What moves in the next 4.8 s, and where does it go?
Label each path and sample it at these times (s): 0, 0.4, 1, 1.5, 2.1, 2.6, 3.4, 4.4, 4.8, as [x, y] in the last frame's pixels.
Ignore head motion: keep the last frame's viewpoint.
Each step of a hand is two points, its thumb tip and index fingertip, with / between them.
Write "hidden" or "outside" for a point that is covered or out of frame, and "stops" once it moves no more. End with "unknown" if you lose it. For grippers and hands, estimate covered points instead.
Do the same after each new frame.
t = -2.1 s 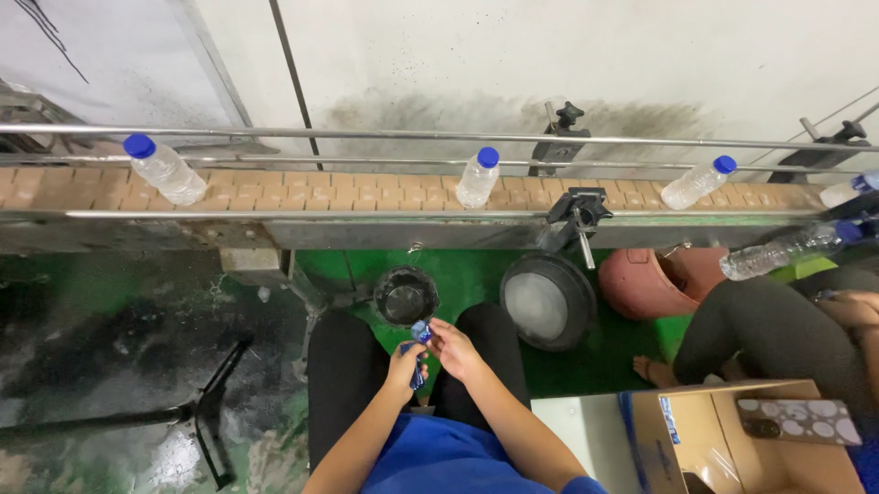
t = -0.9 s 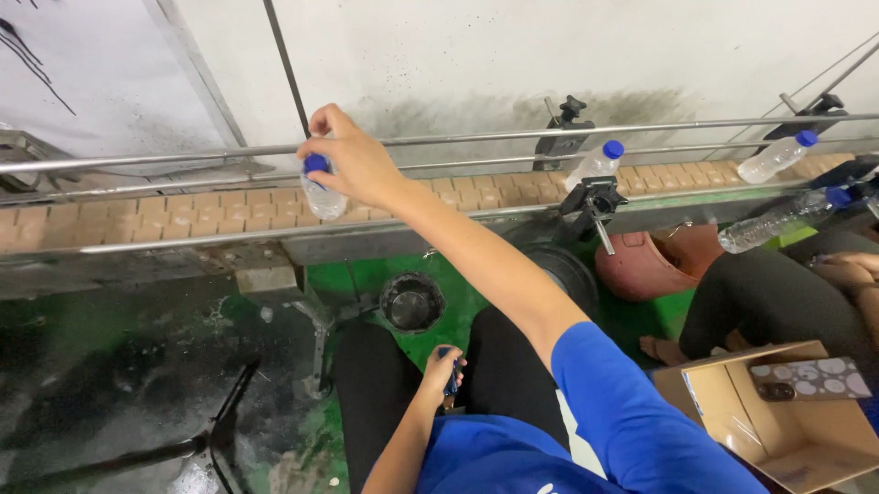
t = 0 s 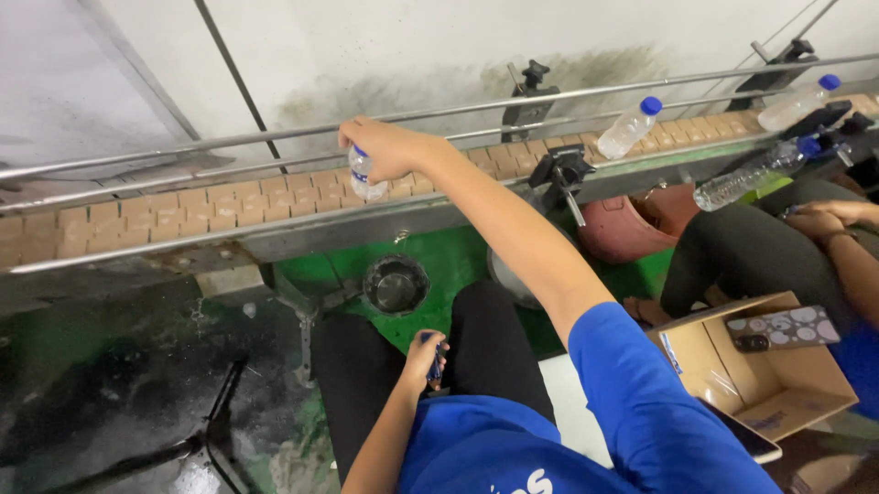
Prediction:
bunch of blue bottle labels: [435, 361] [398, 335] [388, 331] [403, 342] [405, 342] [394, 337] [401, 348] [397, 340] [400, 337]
blue bottle label sleeve: [360, 167] [748, 111] stops
blue bottle label sleeve: hidden hidden hidden hidden hidden hidden hidden [429, 310] [398, 217]
left hand: [444, 334]/[441, 335] [380, 301]/[399, 309] [353, 305]/[384, 303] [384, 307]/[396, 308] [381, 304]/[410, 310] [380, 301]/[407, 316] [414, 325]/[411, 323] [411, 317]/[406, 314] [420, 312]/[418, 321]
right hand: [374, 192]/[344, 150] [391, 283]/[385, 273] [406, 314]/[405, 312] [403, 318]/[395, 309] [408, 322]/[403, 318] [422, 301]/[417, 299] [407, 316]/[403, 307] [417, 302]/[417, 302] [399, 218]/[403, 209]

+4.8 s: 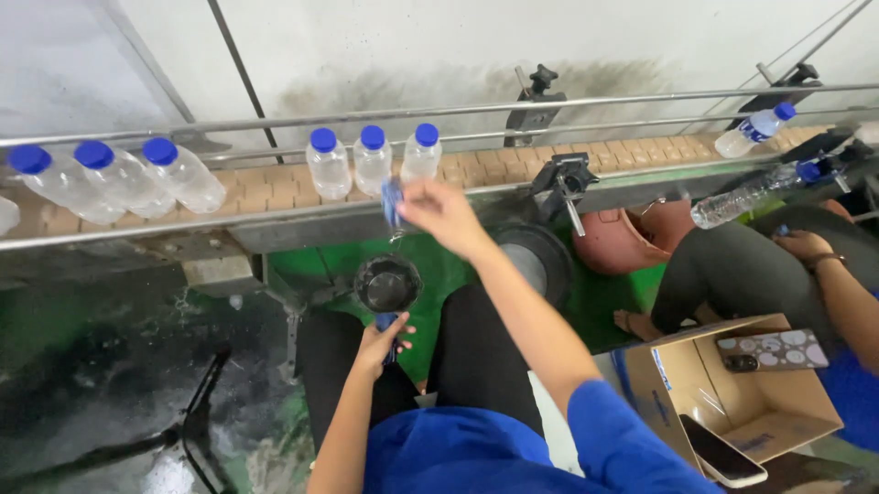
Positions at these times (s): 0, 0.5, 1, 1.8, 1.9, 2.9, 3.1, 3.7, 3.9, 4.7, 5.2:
blue bottle label sleeve: [393, 203] [270, 137] [388, 143] [683, 146] stops
blue bottle label sleeve: hidden hidden hidden [392, 320] [390, 318] [255, 165] [295, 171] [680, 145] stops
blue bottle label sleeve: hidden hidden hidden hidden hidden hidden hidden hidden hidden [392, 253] [388, 148]
left hand: [409, 312]/[407, 321] [407, 318]/[408, 320] [401, 322]/[403, 319] [391, 310]/[397, 321] [390, 309]/[394, 322] [406, 318]/[404, 331] stops
right hand: [394, 214]/[397, 204] [376, 163]/[367, 138] [427, 170]/[409, 118] [396, 319]/[396, 319] [396, 314]/[398, 315] [338, 176]/[327, 146] [361, 184]/[348, 147] [396, 264]/[396, 257] [401, 320]/[406, 305] [413, 248]/[417, 246] [423, 155]/[417, 132]

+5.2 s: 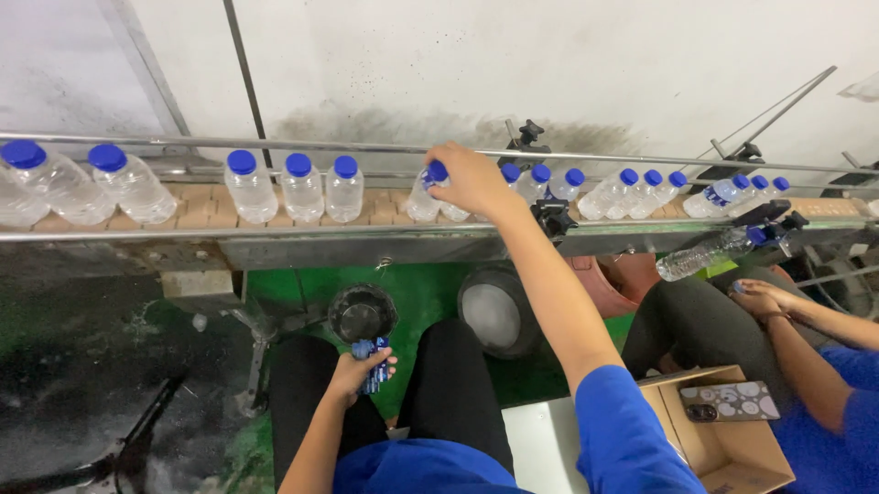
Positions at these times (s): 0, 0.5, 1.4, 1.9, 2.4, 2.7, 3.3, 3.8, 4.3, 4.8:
blue bottle label sleeve: [431, 176] [471, 185] [749, 187] stops
blue bottle label sleeve: hidden hidden hidden [401, 337] [430, 175] [450, 177] [594, 193] stops
blue bottle label sleeve: hidden hidden hidden hidden hidden hidden hidden [432, 312] [485, 174] [499, 196]
right hand: [431, 189]/[427, 168] [473, 205]/[465, 179] [382, 369]/[385, 346] [392, 332]/[395, 330] [417, 195]/[416, 150] [440, 201]/[437, 161] [400, 321]/[401, 297] [396, 327]/[397, 322] [426, 193]/[428, 161] [457, 214]/[457, 167]

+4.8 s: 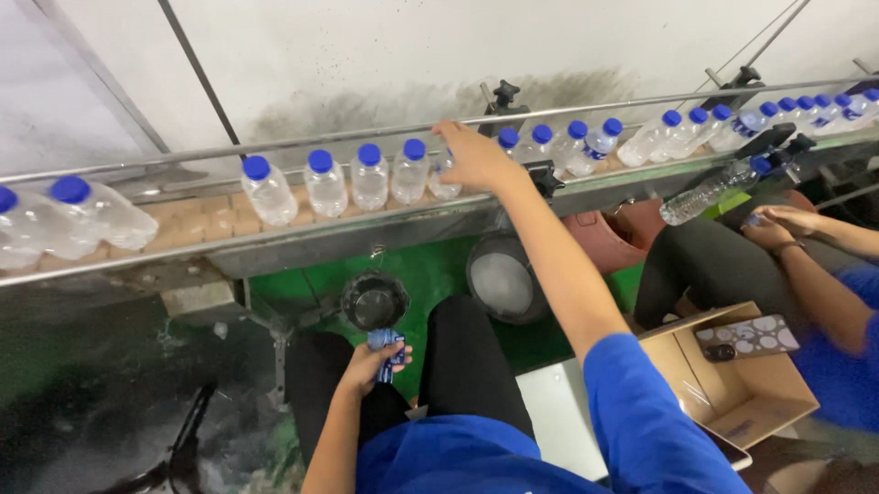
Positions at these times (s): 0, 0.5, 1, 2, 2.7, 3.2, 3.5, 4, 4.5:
blue bottle label sleeve: [445, 165] [653, 178] [653, 178] [653, 178] [653, 178] [653, 178] [653, 178] [653, 178] hidden
blue bottle label sleeve: hidden hidden [422, 180] [472, 169] [542, 185] stops
blue bottle label sleeve: hidden hidden hidden hidden hidden [390, 288] [371, 165] [417, 168] [720, 119]
left hand: [405, 343]/[402, 341] [401, 332]/[397, 342] [398, 329]/[399, 342] [404, 345]/[402, 337] [397, 333]/[396, 343] [389, 325]/[393, 340] [394, 327]/[397, 341] [399, 326]/[399, 340] [400, 341]/[398, 337]
right hand: [441, 187]/[434, 139] [401, 348]/[403, 341] [401, 185]/[409, 179] [470, 182]/[458, 149] [389, 355]/[393, 343] [398, 276]/[400, 271] [385, 163]/[392, 153] [427, 183]/[419, 144] [437, 228]/[437, 217]

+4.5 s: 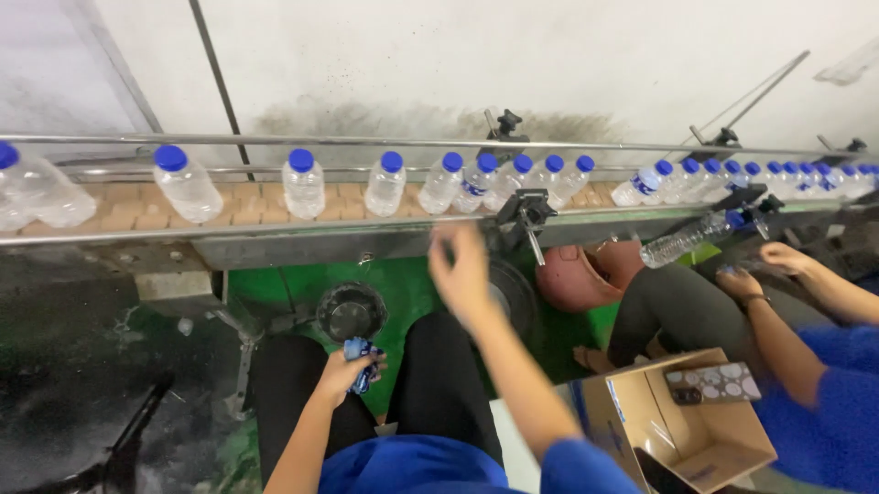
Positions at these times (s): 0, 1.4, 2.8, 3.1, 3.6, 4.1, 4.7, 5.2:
bunch of blue bottle labels: [360, 364] [363, 373] [356, 365] [356, 369] [358, 366] [351, 362] [356, 362] [375, 394]
blue bottle label sleeve: hidden [352, 170] outside stops
blue bottle label sleeve: hidden hidden hidden hidden hidden [381, 347] [481, 151] [530, 135]
left hand: [381, 355]/[378, 351] [385, 364]/[379, 364] [378, 352]/[377, 354] [379, 356]/[376, 359] [378, 355]/[376, 353] [370, 347]/[368, 351] [378, 347]/[379, 349] [399, 382]/[400, 387]
right hand: [434, 245]/[435, 234] [352, 181]/[354, 151] [375, 346]/[373, 342] [366, 351]/[368, 354] [374, 339]/[370, 352] [376, 351]/[378, 348] [458, 166]/[465, 167] [500, 147]/[516, 158]

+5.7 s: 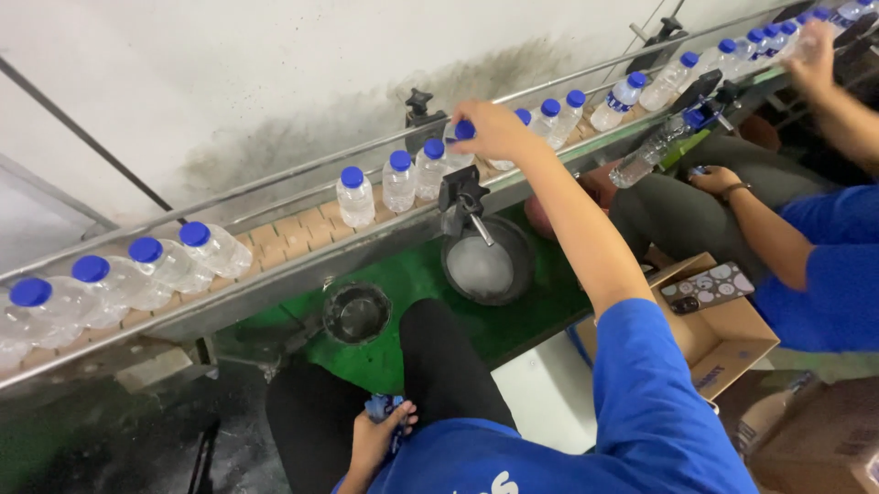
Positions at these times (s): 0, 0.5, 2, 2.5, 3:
blue bottle label sleeve: [457, 140] [506, 142] [606, 114] stops
blue bottle label sleeve: hidden hidden [413, 175] [457, 170] [457, 170]
left hand: [409, 404]/[408, 405] [401, 390]/[404, 383] [404, 398]/[408, 384] [397, 382]/[400, 381] [387, 374]/[406, 375]
right hand: [449, 149]/[454, 127] [505, 167]/[491, 135] [422, 189]/[407, 160] [387, 321]/[381, 298] [385, 347]/[383, 336]

